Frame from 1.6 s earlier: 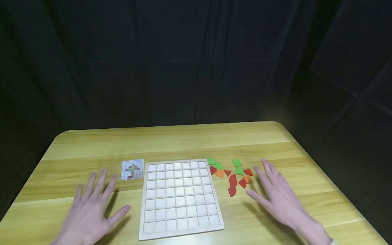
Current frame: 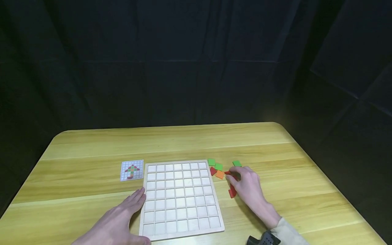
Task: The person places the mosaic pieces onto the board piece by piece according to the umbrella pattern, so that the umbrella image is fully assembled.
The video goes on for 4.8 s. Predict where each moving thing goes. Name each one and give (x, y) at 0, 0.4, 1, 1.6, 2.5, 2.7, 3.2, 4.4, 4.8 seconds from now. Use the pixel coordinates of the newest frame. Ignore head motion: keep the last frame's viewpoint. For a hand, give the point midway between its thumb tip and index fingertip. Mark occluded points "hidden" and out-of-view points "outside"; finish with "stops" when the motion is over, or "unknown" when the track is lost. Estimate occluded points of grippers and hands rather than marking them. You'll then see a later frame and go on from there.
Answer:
red triangle tile: (227, 173) (228, 173) (228, 171) (225, 168) (188, 171) (182, 173) (178, 174) stops
right hand: (234, 171) (233, 170) (233, 169) (230, 166) (195, 169) (190, 170) (185, 171) (186, 172) (187, 174)

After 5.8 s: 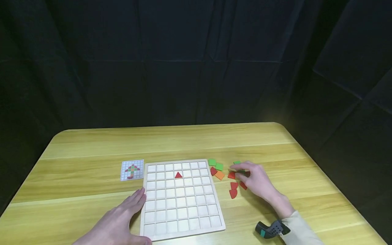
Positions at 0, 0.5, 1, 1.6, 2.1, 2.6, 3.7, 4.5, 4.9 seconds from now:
red quarter-circle tile: (232, 175) (229, 175) (225, 173) (222, 171) (206, 174) (195, 177) (188, 180) stops
right hand: (238, 170) (237, 173) (231, 172) (227, 170) (212, 174) (201, 176) (195, 179) (195, 180) (198, 180)

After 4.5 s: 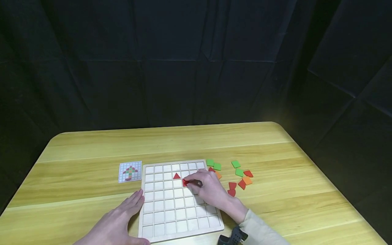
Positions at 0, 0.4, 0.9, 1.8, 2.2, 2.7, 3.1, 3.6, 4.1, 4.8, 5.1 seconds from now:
green square tile: (217, 167) (217, 167) (217, 167) (217, 167) (217, 166) (217, 167) (218, 167) (218, 166) (213, 166) (199, 170) (190, 174)
right hand: (193, 180) (196, 180) (210, 174) (226, 164) (225, 165) (226, 165) (226, 164) (227, 163) (222, 163) (209, 168) (200, 171)

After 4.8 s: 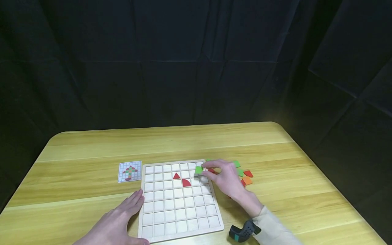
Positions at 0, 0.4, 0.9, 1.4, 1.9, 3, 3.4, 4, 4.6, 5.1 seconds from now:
green square tile: (199, 169) (190, 174) (180, 182) stops
green square tile: (236, 163) (236, 163) (236, 163) (236, 163) (236, 163) (236, 163) (236, 163) (235, 162) (236, 162) (226, 160)
right hand: (209, 168) (200, 171) (191, 179) (188, 179) (187, 179) (214, 169) (236, 159) (242, 160) (242, 160) (234, 159)

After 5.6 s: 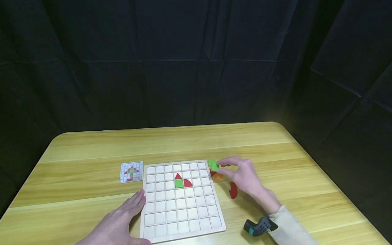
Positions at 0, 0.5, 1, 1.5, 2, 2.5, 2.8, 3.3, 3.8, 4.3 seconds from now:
green square tile: (215, 167) (201, 180) (191, 191) stops
right hand: (223, 166) (210, 177) (200, 188) (198, 188) (200, 187) (220, 169) (219, 170) (221, 169) stops

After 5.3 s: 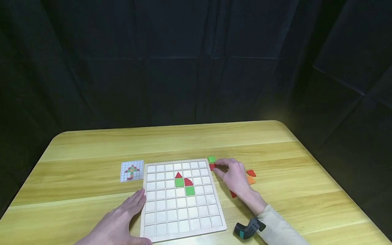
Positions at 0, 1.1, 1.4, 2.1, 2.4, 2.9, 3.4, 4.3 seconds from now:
red quarter-circle tile: (212, 167) (217, 176) (217, 175) (211, 180) (203, 187) (199, 190) stops
right hand: (220, 164) (222, 167) (221, 172) (215, 178) (208, 185) (205, 187) (205, 187) (230, 171)

